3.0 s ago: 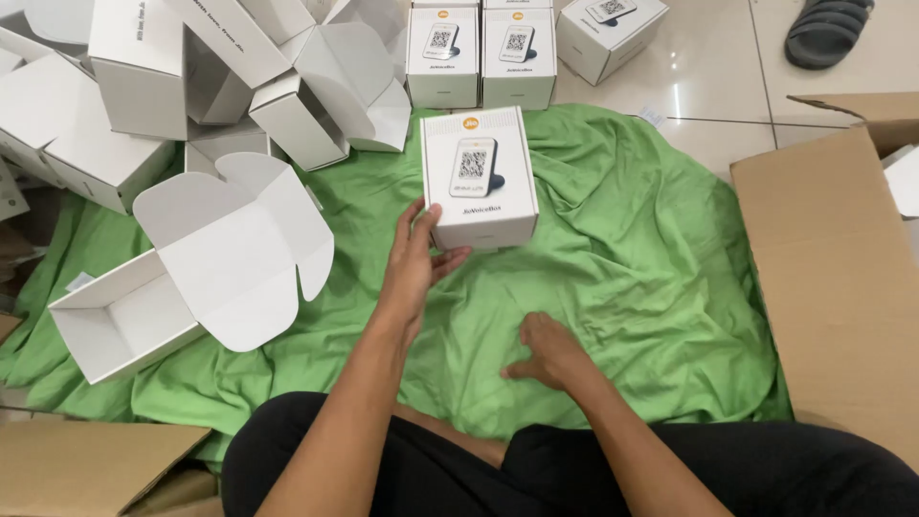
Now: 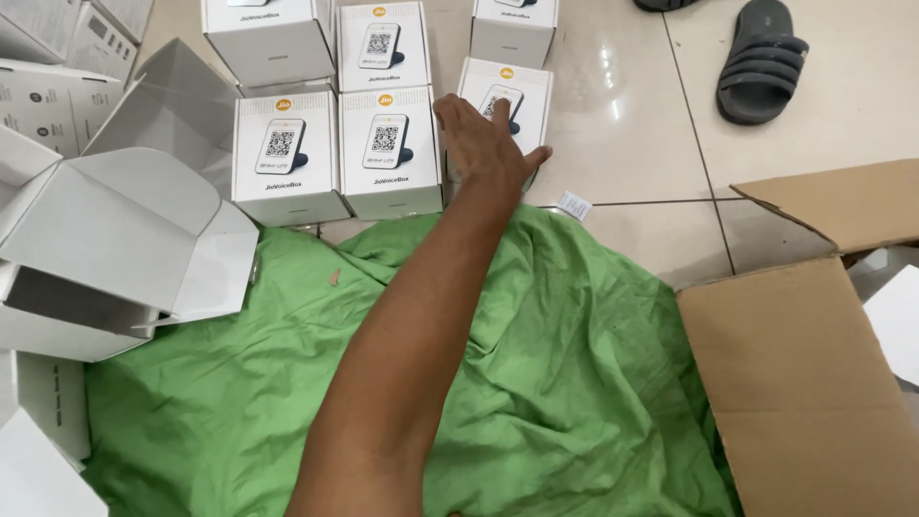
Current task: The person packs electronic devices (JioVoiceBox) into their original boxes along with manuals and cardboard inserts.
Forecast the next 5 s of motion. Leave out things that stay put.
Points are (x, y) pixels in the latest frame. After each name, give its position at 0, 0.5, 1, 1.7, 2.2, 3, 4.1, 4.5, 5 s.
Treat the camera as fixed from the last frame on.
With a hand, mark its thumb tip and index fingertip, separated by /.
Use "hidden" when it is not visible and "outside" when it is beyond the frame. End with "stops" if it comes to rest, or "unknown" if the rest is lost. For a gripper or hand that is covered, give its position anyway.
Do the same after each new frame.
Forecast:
closed white JioVoiceBox box: (500, 118) (480, 139) (510, 122) stops
open white box with hinged lid: (29, 474) (29, 474) (29, 474) (29, 474) (29, 474) outside outside (485, 513) outside
left hand: (542, 157)/(491, 107) (539, 169)/(507, 119) (522, 373)/(491, 312) outside outside outside outside outside outside

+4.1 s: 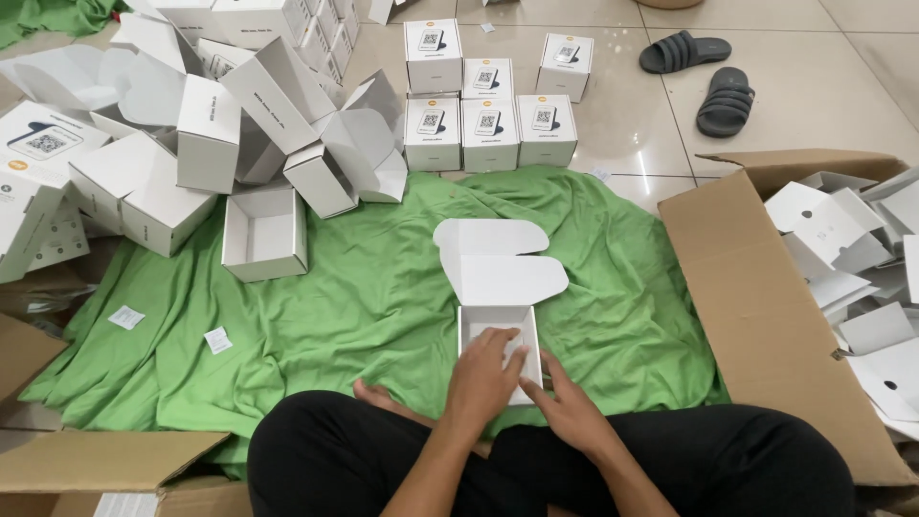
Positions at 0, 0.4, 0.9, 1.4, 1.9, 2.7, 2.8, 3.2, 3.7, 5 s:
JioVoiceBox manual with QR code picture: hidden hidden hidden hidden hidden outside outside outside outside (150, 483)
left hand: (519, 347)/(507, 325) (481, 367)/(468, 348) (483, 362)/(466, 340) (486, 362)/(464, 340) (469, 363)/(441, 330) outside/(128, 497) outside outside outside outside
right hand: (526, 380)/(534, 348) (545, 381)/(549, 350) (542, 371)/(547, 340) (541, 372)/(547, 342) (526, 374)/(548, 334) (203, 506)/(166, 464) outside/(115, 501) outside outside (143, 501)/(138, 486)

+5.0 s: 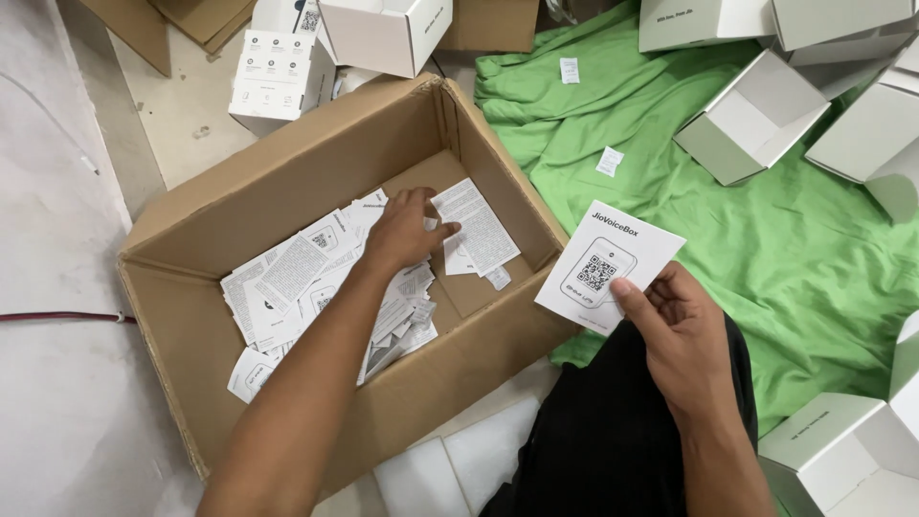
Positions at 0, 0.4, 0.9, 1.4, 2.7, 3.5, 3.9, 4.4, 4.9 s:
JioVoiceBox manual with QR code picture: (607, 267) (599, 271) (594, 276) (593, 273) (613, 264) (861, 515) outside hidden hidden
white Jio logo warranty card: (477, 225) (474, 228) (462, 227) (458, 221) (502, 243) (740, 441) outside outside outside
left hand: (458, 227)/(430, 191) (469, 253)/(442, 196) (444, 234)/(426, 204) (431, 215)/(425, 204) (483, 267)/(480, 252) (830, 505)/(790, 475) outside outside outside
right hand: (623, 285)/(619, 267) (615, 289)/(611, 269) (609, 293)/(604, 278) (609, 292)/(604, 278) (641, 279)/(636, 266) outside/(847, 485) outside outside outside

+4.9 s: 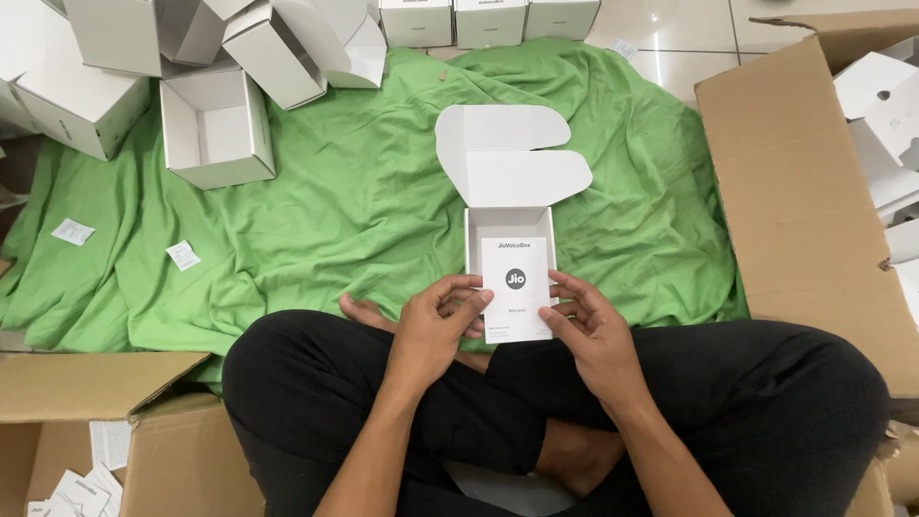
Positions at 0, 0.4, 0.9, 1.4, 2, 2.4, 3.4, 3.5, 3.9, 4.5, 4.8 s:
white Jio logo warranty card: (515, 289) (517, 277) (513, 262) stops
folded white cardboard insert with slots: hidden hidden hidden hidden outside outside outside outside outside outside (801, 473)
left hand: (487, 295)/(487, 284) (490, 280)/(487, 271) (481, 260)/(472, 247) (505, 270)/(503, 249) (709, 324)/(717, 291) outside outside outside outside outside/(852, 414) (768, 490)/(715, 394)
right hand: (543, 316)/(547, 275) (550, 298)/(553, 268) (554, 274)/(559, 259) (566, 278)/(575, 245) (814, 361)/(852, 302) outside outside outside outside outside outside/(918, 469)

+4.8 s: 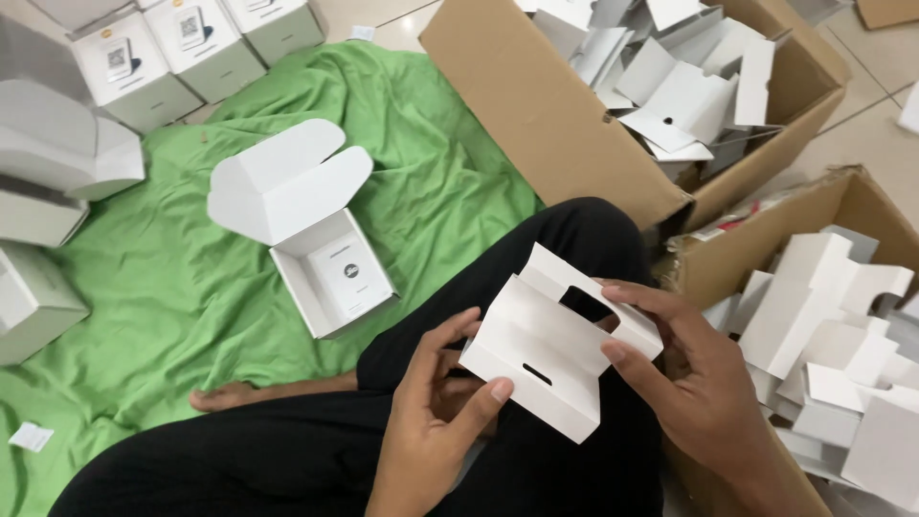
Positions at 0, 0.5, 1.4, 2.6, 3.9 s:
folded white cardboard insert with slots: (554, 340) (427, 338) (279, 269) (286, 259) (298, 268)
left hand: (505, 376)/(472, 313) (385, 424)/(353, 344) (272, 314)/(252, 293) (290, 302)/(265, 274) (640, 161)/(648, 150)
right hand: (616, 345)/(613, 294) (457, 308)/(442, 267) (335, 256)/(346, 228) (321, 277)/(311, 240) (699, 241)/(704, 216)

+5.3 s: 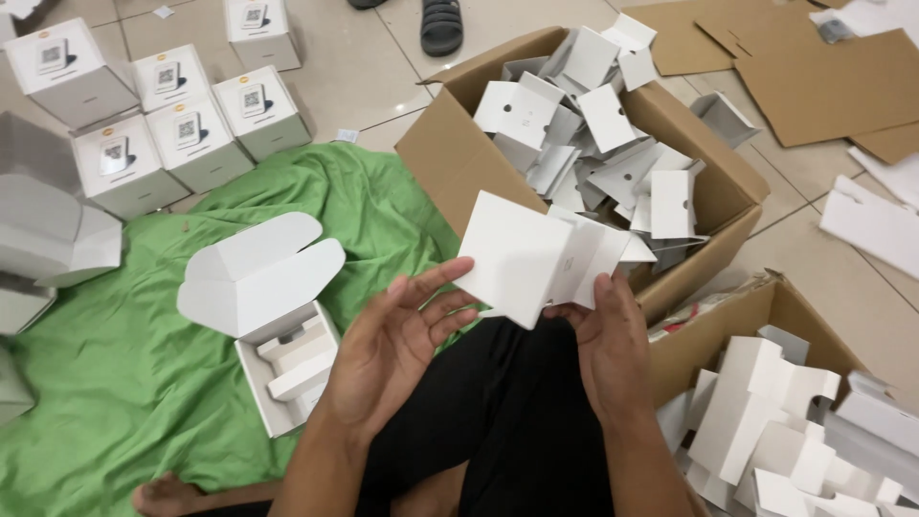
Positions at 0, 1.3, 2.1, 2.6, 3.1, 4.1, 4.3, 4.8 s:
white cardboard cover insert with round holes: (543, 258) (323, 333) (332, 333) (327, 336) (329, 335) (320, 337) (322, 335) (313, 334)
left hand: (392, 279)/(452, 269) (213, 363)/(245, 347) (232, 362)/(242, 346) (233, 369)/(237, 357) (252, 399)/(206, 336) (251, 397)/(215, 330) stops
right hand: (606, 278)/(582, 256) (310, 304)/(304, 294) (311, 307)/(313, 298) (309, 310)/(311, 296) (307, 314)/(308, 298) (311, 364)/(305, 284) (327, 365)/(298, 287) (328, 357)/(288, 293)

